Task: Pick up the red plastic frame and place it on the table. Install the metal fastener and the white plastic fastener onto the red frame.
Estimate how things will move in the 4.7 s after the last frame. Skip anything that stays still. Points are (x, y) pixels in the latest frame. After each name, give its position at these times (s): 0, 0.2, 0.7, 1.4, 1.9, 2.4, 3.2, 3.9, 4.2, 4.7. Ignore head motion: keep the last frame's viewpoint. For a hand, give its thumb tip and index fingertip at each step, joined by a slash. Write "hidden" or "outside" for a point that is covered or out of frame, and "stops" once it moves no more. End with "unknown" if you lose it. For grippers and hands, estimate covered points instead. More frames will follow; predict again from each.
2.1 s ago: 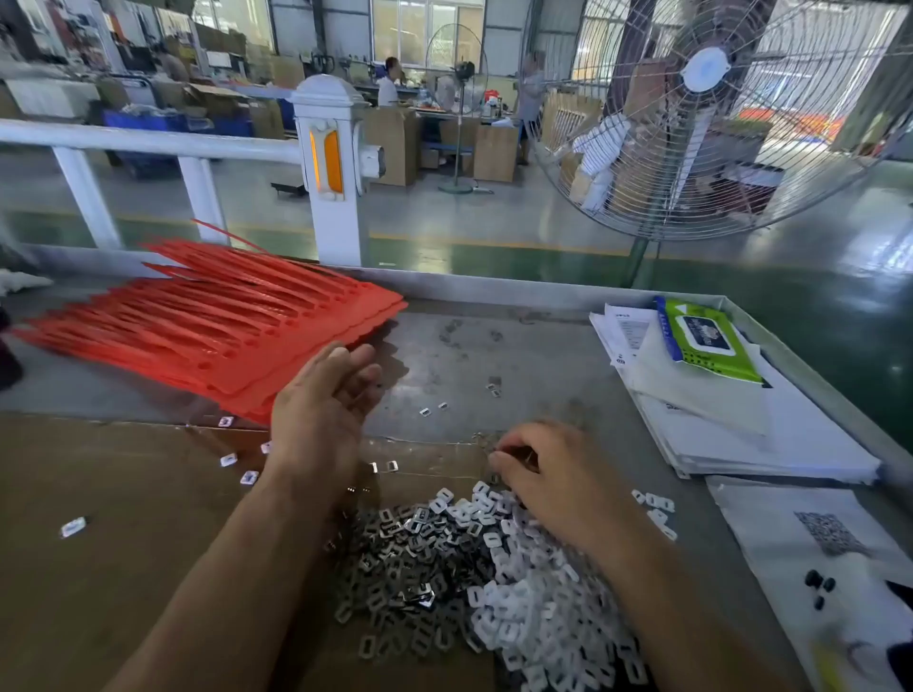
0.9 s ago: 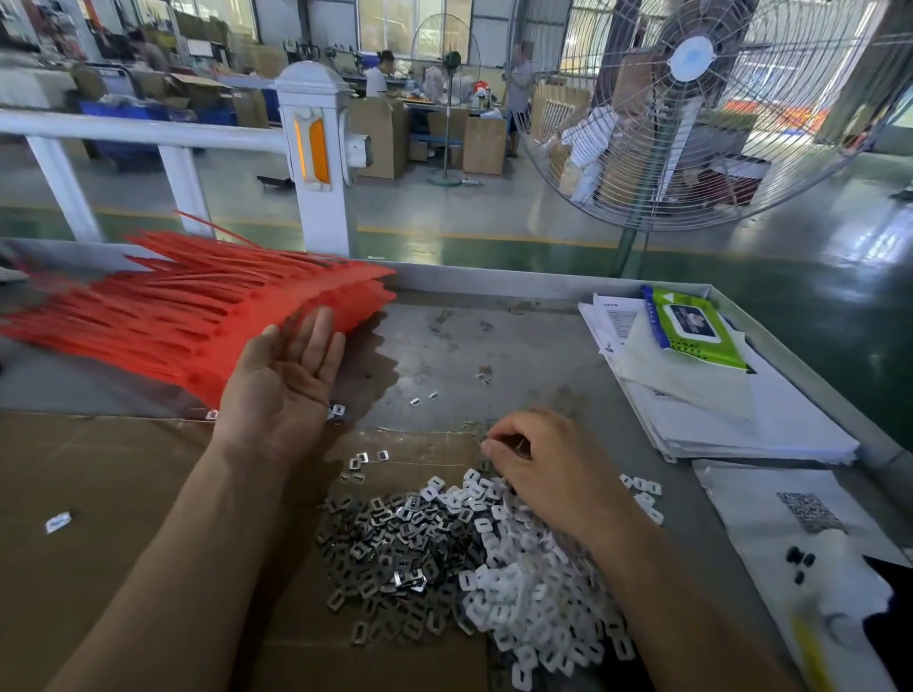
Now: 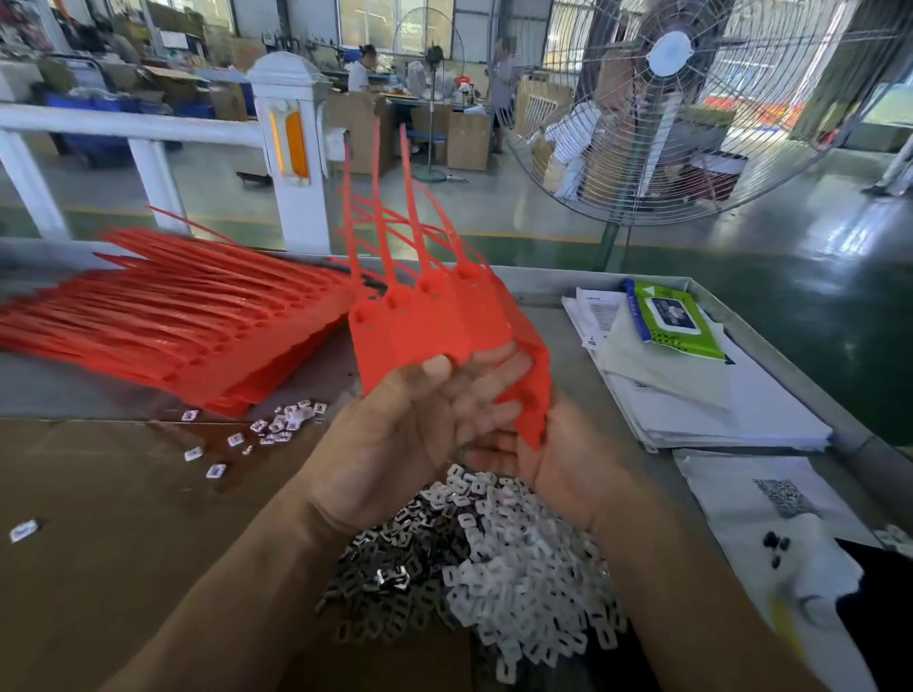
red plastic frame of seal strips: (442, 300) (433, 294) (474, 310) (464, 375) stops
small metal fastener: hidden hidden hidden hidden hidden (419, 518) (441, 414) (438, 400) stops
left hand: (465, 357)/(516, 349) (444, 362)/(495, 355) (373, 374)/(382, 368) (377, 419)/(352, 383) (400, 417)/(393, 380) (398, 425)/(388, 394) (435, 419)/(441, 407) (436, 401)/(438, 407) (439, 413)/(445, 398) (434, 413)/(440, 399)
right hand: (510, 362)/(460, 390) (534, 363)/(512, 351) (586, 363)/(588, 336) (569, 398)/(585, 376) (411, 540)/(410, 501) (422, 509)/(423, 508) (451, 409)/(447, 407) (447, 398)/(441, 395) (449, 394)/(439, 410) (446, 399)/(440, 408)

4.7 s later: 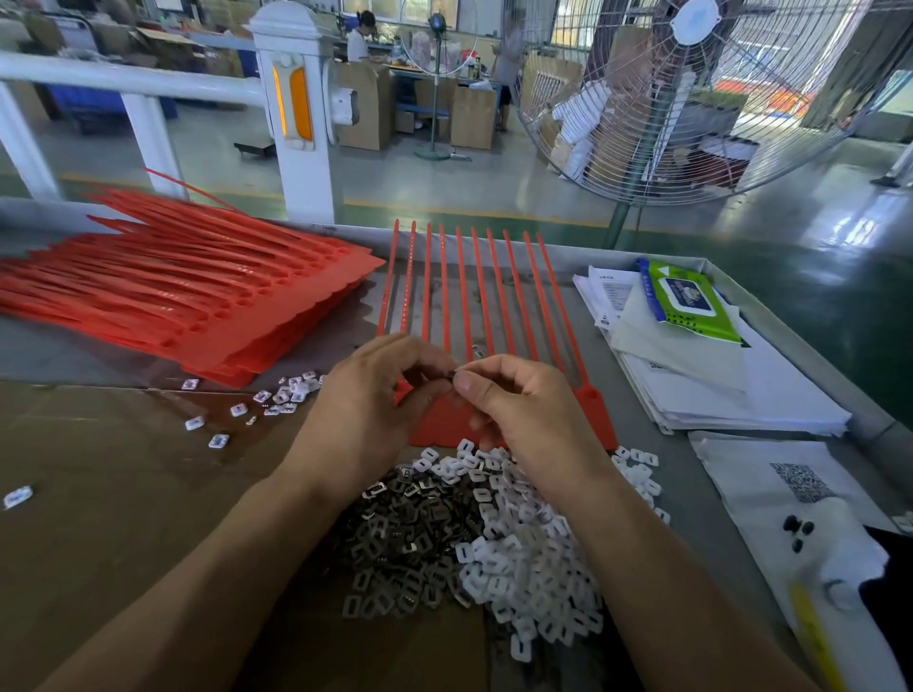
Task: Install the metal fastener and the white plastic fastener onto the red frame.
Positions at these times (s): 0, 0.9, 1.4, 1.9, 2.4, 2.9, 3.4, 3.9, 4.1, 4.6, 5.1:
small metal fastener: (452, 378) (374, 377) (381, 389) (378, 391) (378, 391) (378, 391) (378, 391) (378, 391) (378, 391) hidden hidden
small metal fastener: hidden (481, 387) (481, 390) (479, 384) (454, 393) (460, 385) (457, 397) (456, 398) (455, 397) (456, 378) (456, 379)
left hand: (447, 387)/(454, 372) (368, 379)/(370, 373) (379, 390)/(381, 387) (372, 364)/(380, 362) (447, 403)/(451, 390) (396, 373)/(397, 374) (371, 437)/(362, 420) (372, 439)/(370, 429) (371, 436)/(355, 436) (455, 376)/(442, 394) (459, 391)/(452, 377)
right hand: (460, 372)/(453, 381) (486, 376)/(485, 391) (485, 380)/(485, 392) (482, 376)/(481, 389) (455, 382)/(452, 400) (467, 372)/(457, 385) (459, 388)/(454, 401) (457, 389)/(455, 401) (457, 387)/(453, 399) (462, 367)/(447, 381) (464, 371)/(449, 390)

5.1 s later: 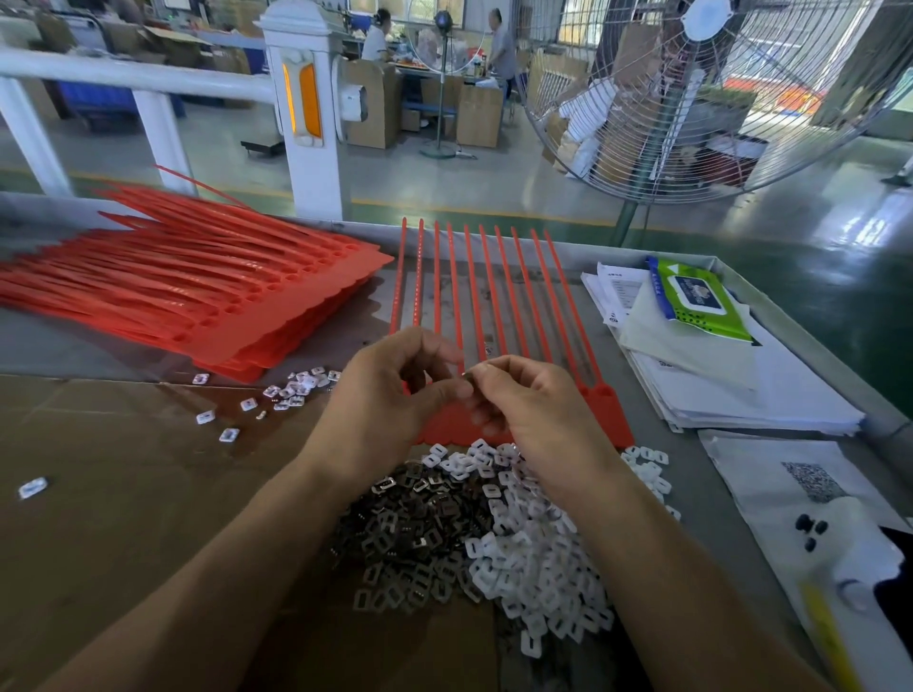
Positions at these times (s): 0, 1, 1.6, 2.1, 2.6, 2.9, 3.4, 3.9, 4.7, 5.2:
small metal fastener: (466, 375) (417, 388) (413, 388) (413, 388) (413, 388) (413, 388) hidden hidden hidden hidden
small metal fastener: hidden hidden hidden (403, 477) (403, 465) (416, 445) (457, 376) (458, 379) (432, 370) (437, 388)
left hand: (469, 387)/(462, 373) (414, 382)/(415, 377) (403, 382)/(413, 373) (403, 383)/(404, 369) (406, 380)/(406, 368) (409, 365)/(414, 360) (450, 368)/(455, 378) (455, 363)/(454, 383) (437, 372)/(435, 366) (440, 380)/(436, 378)
right hand: (474, 367)/(458, 386) (473, 375)/(464, 385) (408, 484)/(408, 448) (393, 490)/(399, 469) (400, 460)/(401, 463) (416, 443)/(416, 442) (466, 376)/(459, 368) (465, 375)/(460, 372) (489, 371)/(478, 370) (489, 374)/(478, 375)

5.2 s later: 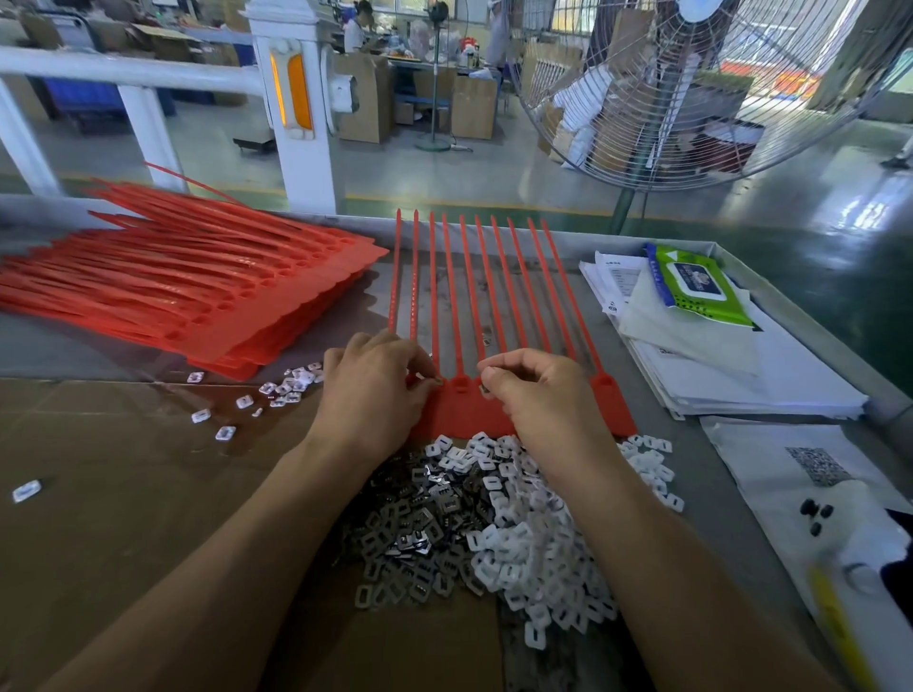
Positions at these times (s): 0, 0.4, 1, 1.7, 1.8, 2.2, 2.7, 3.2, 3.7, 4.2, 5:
small metal fastener: (481, 375) (480, 375) (481, 375) (479, 375) (479, 376) (483, 368) (475, 363) (464, 365) (455, 372) (465, 373) (457, 383)
left hand: (437, 373)/(434, 371) (426, 375)/(432, 366) (422, 373)/(446, 370) (414, 374)/(449, 369) (411, 374)/(446, 369) (466, 381)/(466, 373) (470, 380)/(465, 380) (458, 361)/(458, 379) (445, 356)/(447, 383) (409, 375)/(401, 356) (406, 370)/(399, 369)
right hand: (487, 365)/(476, 366) (488, 364)/(478, 367) (485, 365)/(475, 367) (484, 367)/(474, 368) (483, 368)/(474, 369) (486, 360)/(481, 360) (479, 350)/(471, 356) (473, 361)/(460, 363) (458, 378)/(454, 361) (465, 370)/(462, 366) (458, 381)/(453, 371)

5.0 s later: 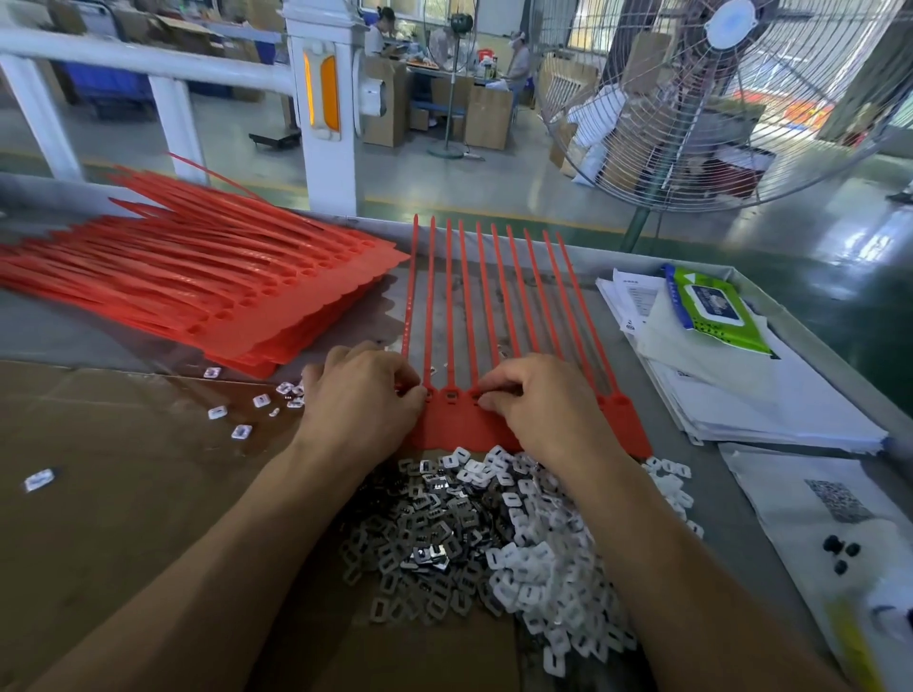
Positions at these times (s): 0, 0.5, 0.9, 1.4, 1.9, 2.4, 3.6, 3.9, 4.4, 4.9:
small metal fastener: hidden hidden (419, 460) (419, 458) (500, 385) (502, 391) stops
right hand: (477, 392)/(472, 382) (475, 403)/(467, 393) (414, 458)/(416, 448) (425, 455)/(426, 457) (503, 388)/(493, 375) (505, 393)/(496, 381) (521, 393)/(497, 388) (525, 385)/(503, 380) (418, 456)/(411, 444) (417, 462)/(409, 458)

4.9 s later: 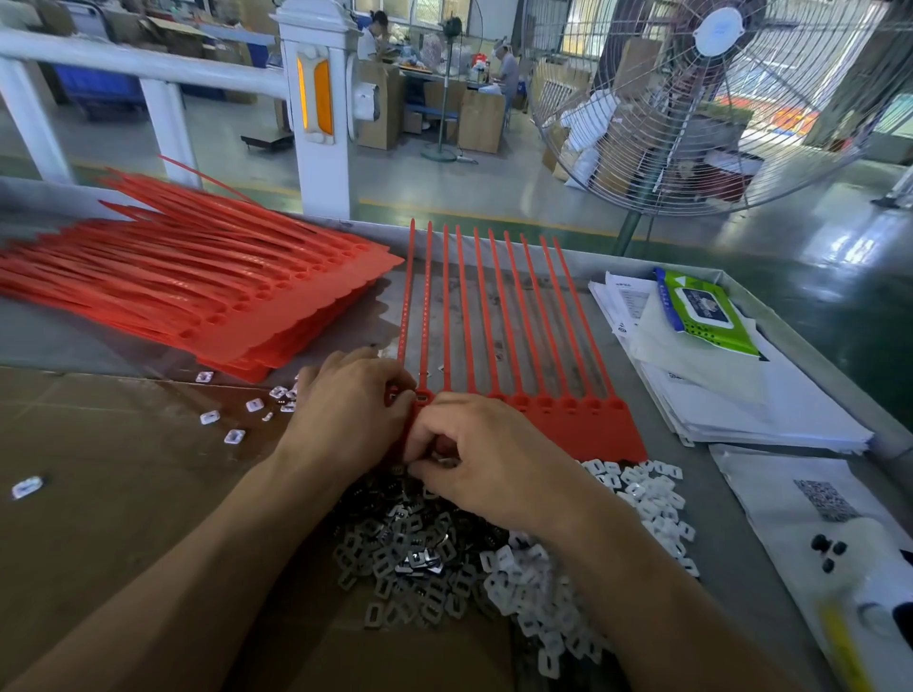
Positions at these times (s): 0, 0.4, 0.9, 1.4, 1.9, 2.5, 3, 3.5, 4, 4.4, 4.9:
small metal fastener: (407, 465) (490, 386) (465, 409) (477, 398) (491, 404) (505, 386) (517, 396) (518, 398) (521, 400) (522, 401) hidden
right hand: (411, 465)/(404, 461) (490, 384)/(481, 375) (470, 403)/(458, 400) (484, 392)/(475, 397) (495, 398)/(488, 401) (508, 386)/(499, 378) (525, 394)/(511, 386) (524, 398)/(510, 381) (537, 395)/(514, 394) (544, 395)/(517, 397) (452, 434)/(459, 427)

